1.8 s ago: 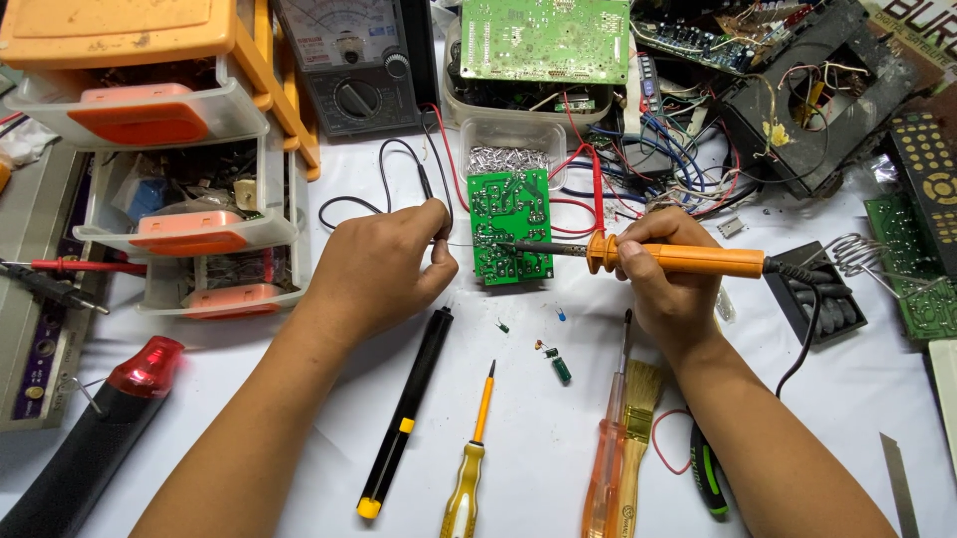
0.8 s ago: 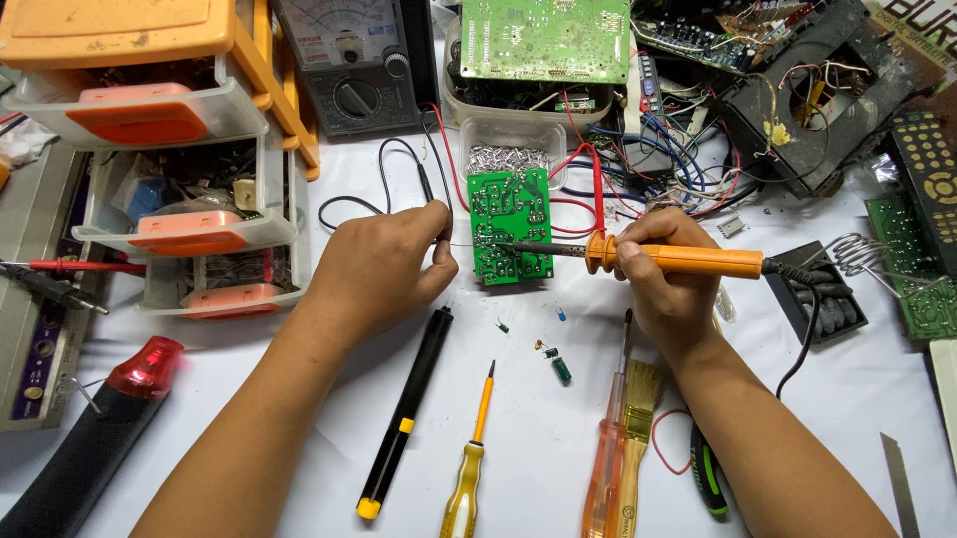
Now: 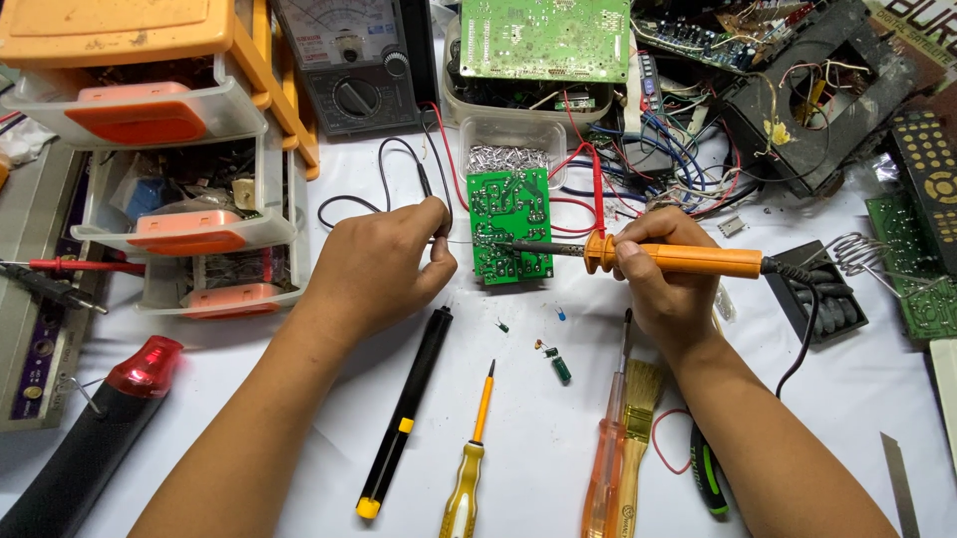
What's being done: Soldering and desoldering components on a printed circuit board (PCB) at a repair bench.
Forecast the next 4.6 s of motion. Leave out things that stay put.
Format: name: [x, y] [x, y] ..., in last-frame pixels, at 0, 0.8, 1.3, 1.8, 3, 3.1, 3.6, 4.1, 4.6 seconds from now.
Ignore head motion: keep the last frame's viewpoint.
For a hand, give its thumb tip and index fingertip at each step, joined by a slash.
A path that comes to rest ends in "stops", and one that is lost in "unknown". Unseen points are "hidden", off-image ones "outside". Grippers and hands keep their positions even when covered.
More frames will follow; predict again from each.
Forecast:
orange-handled soldering iron: [644, 257] [649, 255] [650, 257] [661, 254] [689, 224] [688, 225] [671, 246] [632, 263] [630, 264]
thin solder wire: [461, 242] [457, 239] [458, 238] [457, 237] [427, 205] [429, 207] [438, 224] [451, 235] [452, 233]
left hand: [437, 238]/[438, 236] [433, 234]/[436, 235] [434, 234]/[435, 235] [433, 233]/[434, 232] [407, 213]/[405, 206] [409, 215]/[407, 209] [416, 227]/[412, 222] [420, 232]/[419, 229] [419, 231]/[420, 228]
right hand: [635, 242]/[628, 242] [636, 242]/[631, 241] [636, 240]/[631, 241] [646, 237]/[639, 239] [684, 207]/[677, 209] [683, 208]/[674, 209] [657, 229]/[648, 229] [619, 247]/[613, 243] [616, 248]/[611, 245]

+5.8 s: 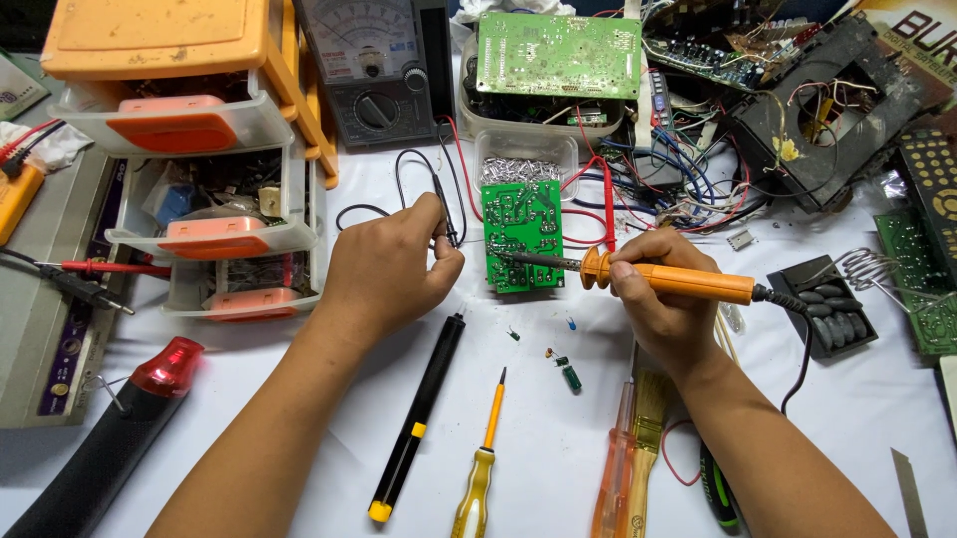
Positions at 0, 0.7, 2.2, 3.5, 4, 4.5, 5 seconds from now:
orange-handled soldering iron: [640, 275] [642, 275] [655, 273] [692, 242] [656, 263] [643, 268] [644, 268]
right hand: [626, 258]/[620, 253] [627, 256]/[621, 253] [638, 257]/[633, 254] [682, 225]/[674, 228] [644, 249]/[638, 246] [633, 252]/[626, 248] [634, 253]/[626, 248]

